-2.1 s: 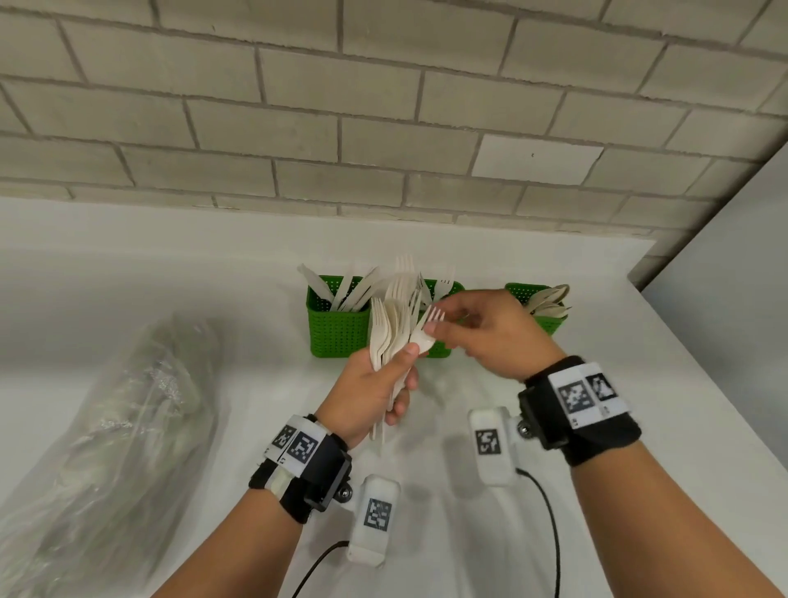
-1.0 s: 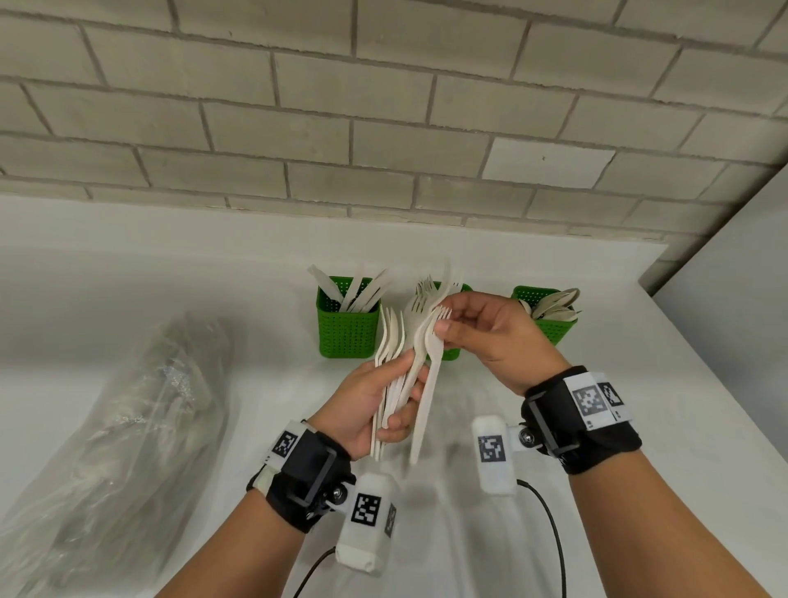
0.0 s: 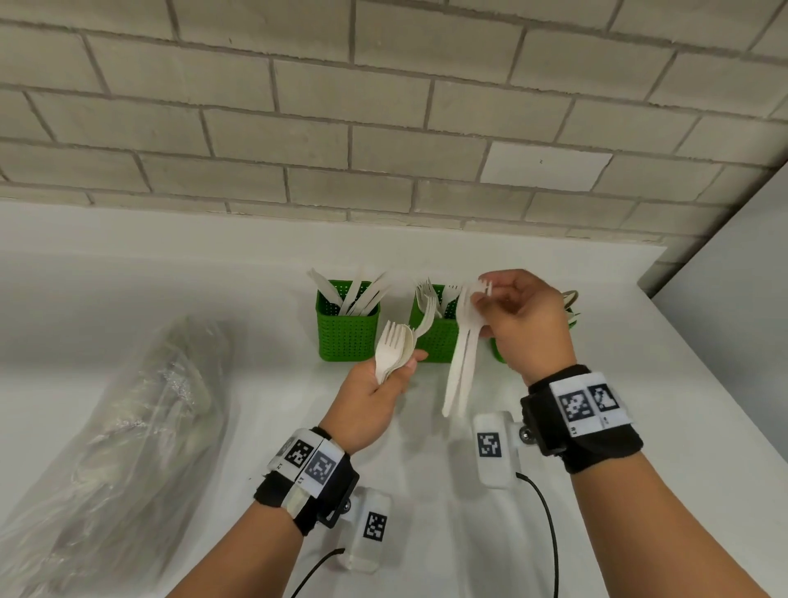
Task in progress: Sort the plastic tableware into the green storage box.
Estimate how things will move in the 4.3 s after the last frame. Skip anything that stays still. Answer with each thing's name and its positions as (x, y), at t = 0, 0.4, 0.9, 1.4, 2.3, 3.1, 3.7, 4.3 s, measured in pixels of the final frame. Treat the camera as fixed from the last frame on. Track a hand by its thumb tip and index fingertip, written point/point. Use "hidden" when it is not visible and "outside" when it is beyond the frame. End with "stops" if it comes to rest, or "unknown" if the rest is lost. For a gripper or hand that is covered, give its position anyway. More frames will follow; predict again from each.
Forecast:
bunch of white plastic forks and a spoon: (393, 358) (405, 358) (419, 369) (372, 353) (377, 355) (385, 350) (386, 359) (377, 350)
few white plastic forks: (464, 349) (425, 368) (449, 375) (495, 279) (487, 273) hidden hidden hidden
pair of white plastic forks: hidden hidden hidden hidden hidden (404, 343) (391, 389) (399, 364)
left hand: (409, 357)/(424, 357) (405, 361)/(407, 353) (414, 381)/(419, 335) (391, 351)/(401, 348) (394, 354)/(402, 356) (401, 348)/(409, 376) (414, 382)/(415, 361) (393, 380)/(395, 377)
right hand: (478, 294)/(480, 282) (441, 318)/(441, 300) (450, 326)/(444, 317) (533, 244)/(531, 235) (511, 218)/(510, 207) (417, 324)/(408, 327) (410, 333)/(400, 317) (432, 322)/(431, 317)

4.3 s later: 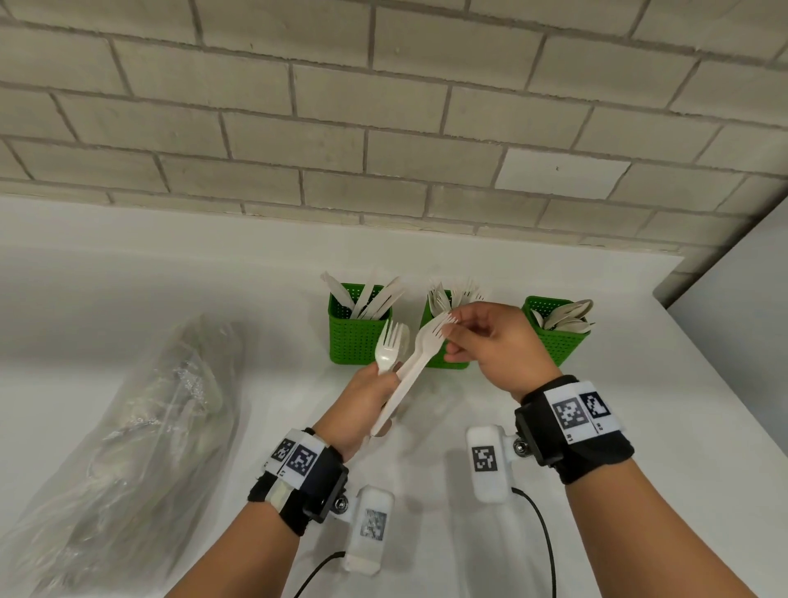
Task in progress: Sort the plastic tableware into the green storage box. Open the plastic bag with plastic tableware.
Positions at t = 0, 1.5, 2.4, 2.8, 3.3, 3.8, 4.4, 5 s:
clear plastic bag of tableware: (138, 456) (138, 456) (138, 456) (138, 456) (138, 456) (138, 456) (138, 456) (172, 434)
bunch of white plastic forks and a spoon: (389, 355) (396, 354) (407, 353) (388, 343) (419, 338) (596, 287) hidden hidden
pair of white plastic forks: (411, 370) (491, 280) hidden hidden hidden hidden hidden hidden
white plastic fork: hidden hidden (410, 351) (446, 313) hidden hidden hidden hidden
left hand: (405, 385)/(406, 382) (387, 346)/(410, 373) (402, 343)/(431, 355) (387, 351)/(411, 355) (411, 344)/(433, 357) (412, 363)/(427, 355) (349, 332)/(361, 329) (196, 429)/(163, 414)
right hand: (445, 328)/(444, 324) (531, 257)/(532, 249) (426, 322)/(424, 310) (499, 268)/(492, 266) (461, 298)/(456, 294) (645, 252)/(632, 237) (525, 303)/(512, 292) (161, 424)/(214, 409)

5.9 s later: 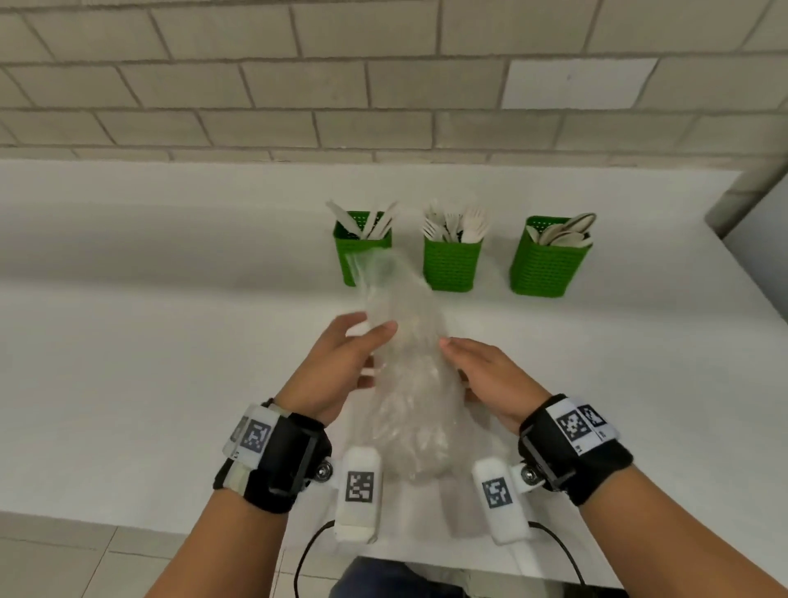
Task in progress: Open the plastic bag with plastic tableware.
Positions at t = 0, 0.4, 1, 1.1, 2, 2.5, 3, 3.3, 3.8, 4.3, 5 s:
clear plastic bag of tableware: (409, 376) (437, 362) (511, 315) (487, 322) (481, 308) (477, 313) (452, 298) (448, 301) (446, 318) (429, 317) (419, 289)
left hand: (399, 318)/(377, 310) (557, 372)/(548, 354) (515, 127)/(521, 151) (486, 140)/(491, 167) (485, 87)/(461, 155) (485, 98)/(495, 159) (468, 106)/(434, 140) (504, 164)/(450, 193) (475, 191)/(428, 215) (403, 171)/(404, 198) (237, 108)/(246, 128)
right hand: (438, 338)/(424, 350) (527, 314)/(524, 332) (540, 146)/(507, 174) (519, 156)/(516, 188) (571, 86)/(559, 174) (506, 149)/(524, 185) (504, 126)/(499, 164) (474, 142)/(467, 174) (458, 178)/(447, 198) (487, 190)/(502, 212) (501, 183)/(543, 243)

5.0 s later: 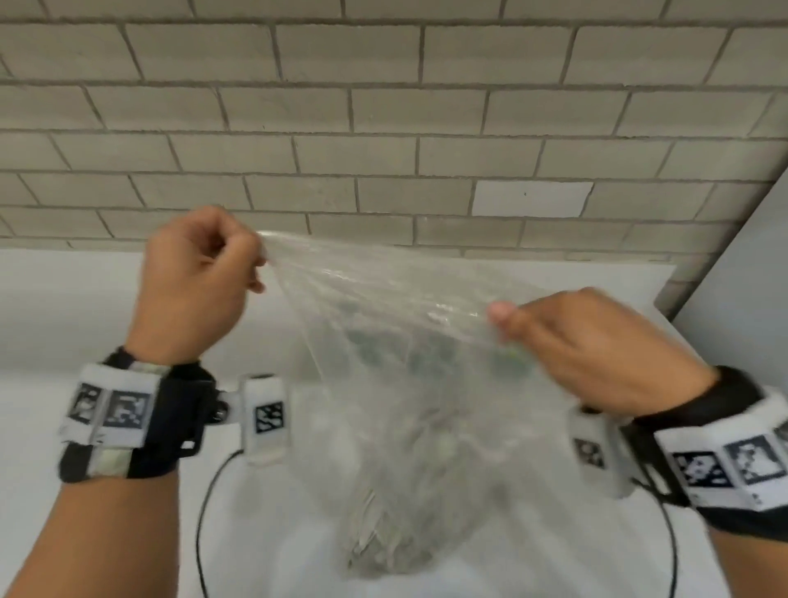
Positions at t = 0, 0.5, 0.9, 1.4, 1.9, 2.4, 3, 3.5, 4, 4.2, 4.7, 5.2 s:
clear plastic bag of tableware: (419, 407) (421, 387) (414, 369) (406, 450) (403, 454) (404, 436) (406, 463) (401, 448) (407, 454) (400, 458) (401, 439) (397, 449)
left hand: (257, 244)/(264, 261) (406, 312)/(378, 316) (391, 221)/(341, 273) (364, 347)/(316, 368) (371, 434)/(348, 405) (327, 367)/(321, 379) (362, 499)/(369, 446) (328, 450)/(313, 448) (354, 478)/(360, 417) (319, 496)/(343, 432) (325, 421)/(323, 419) (335, 435)/(353, 441)
right hand: (485, 321)/(521, 353) (499, 263)/(571, 296) (517, 405)/(429, 336) (451, 377)/(467, 371) (439, 356)/(441, 379) (476, 428)/(439, 373) (474, 483)/(439, 444) (462, 443)/(489, 440) (461, 456)/(450, 381) (472, 461)/(454, 409) (486, 426)/(502, 416) (426, 448)/(421, 433)

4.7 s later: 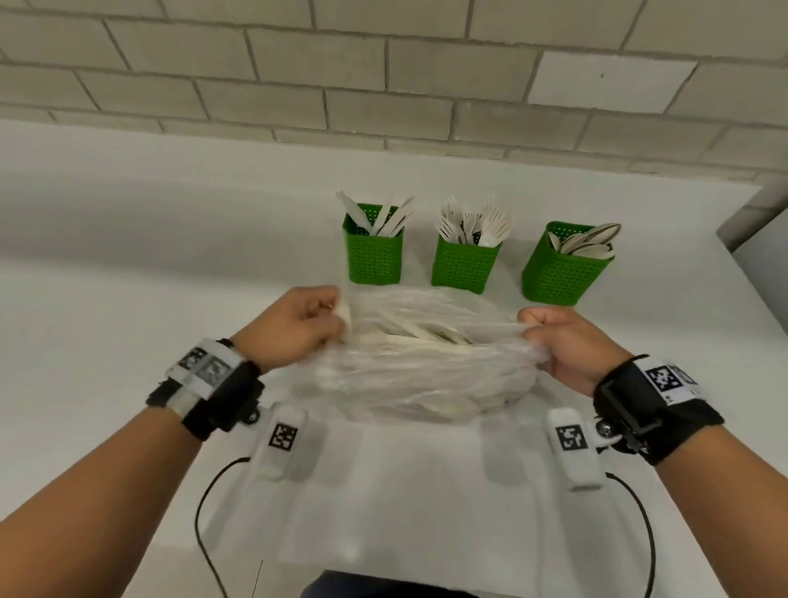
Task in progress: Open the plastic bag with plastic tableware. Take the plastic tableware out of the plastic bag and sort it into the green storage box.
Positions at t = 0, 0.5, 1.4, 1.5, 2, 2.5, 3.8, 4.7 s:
clear plastic bag of tableware: (425, 355) (419, 364) (401, 374) (398, 368) (400, 384) (403, 384) (285, 353) (272, 345)
left hand: (343, 330)/(342, 328) (354, 345)/(373, 352) (340, 337)/(352, 297) (328, 311)/(357, 289) (360, 275)/(348, 305) (358, 299)/(357, 304) (256, 364)/(262, 308) (217, 364)/(248, 300)
right hand: (517, 348)/(541, 340) (449, 366)/(445, 350) (437, 310)/(421, 292) (448, 283)/(423, 283) (431, 297)/(438, 325) (412, 313)/(420, 303) (314, 340)/(262, 320) (294, 348)/(288, 322)

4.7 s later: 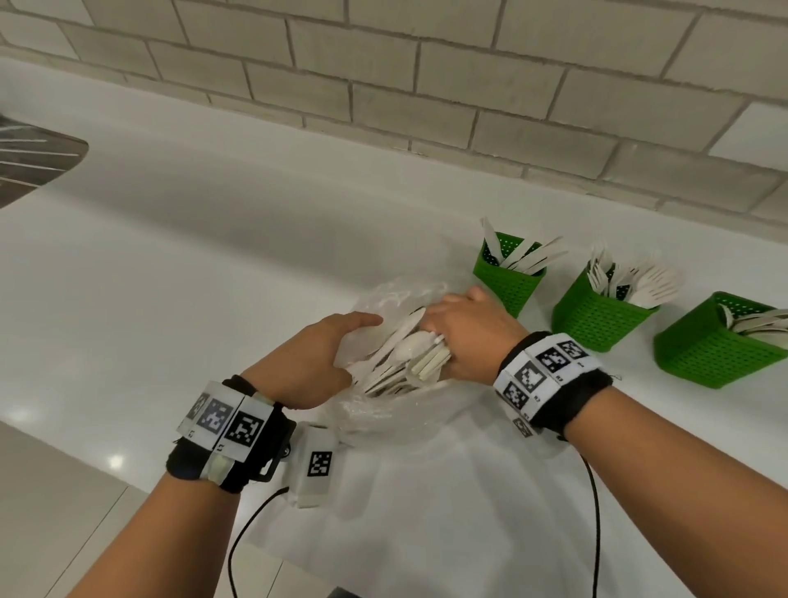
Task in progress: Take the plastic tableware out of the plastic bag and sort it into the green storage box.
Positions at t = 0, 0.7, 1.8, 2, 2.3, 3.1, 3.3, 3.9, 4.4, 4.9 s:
clear plastic bag of tableware: (400, 367) (413, 355) stops
bunch of mixed white plastic cutlery: (412, 354) (487, 263) (660, 322) (635, 376) (608, 372) (570, 367) (561, 362) (558, 374) (543, 362) (530, 364)
white plastic knife: hidden hidden hidden hidden hidden (753, 271) (695, 303) (708, 359) (667, 355) (643, 371)
white plastic knife: hidden hidden hidden hidden hidden (600, 354) (598, 343) (632, 356) (667, 355) (646, 372)
left hand: (344, 375)/(383, 315) (424, 363)/(400, 251) (729, 348)/(701, 318) (700, 404)/(671, 376) (643, 387)/(634, 375) (599, 385)/(603, 380) (596, 371)/(607, 369) (593, 377)/(595, 373) (576, 360)/(581, 362) (569, 365)/(570, 356)
right hand: (420, 374)/(414, 345) (459, 276)/(460, 268) unknown

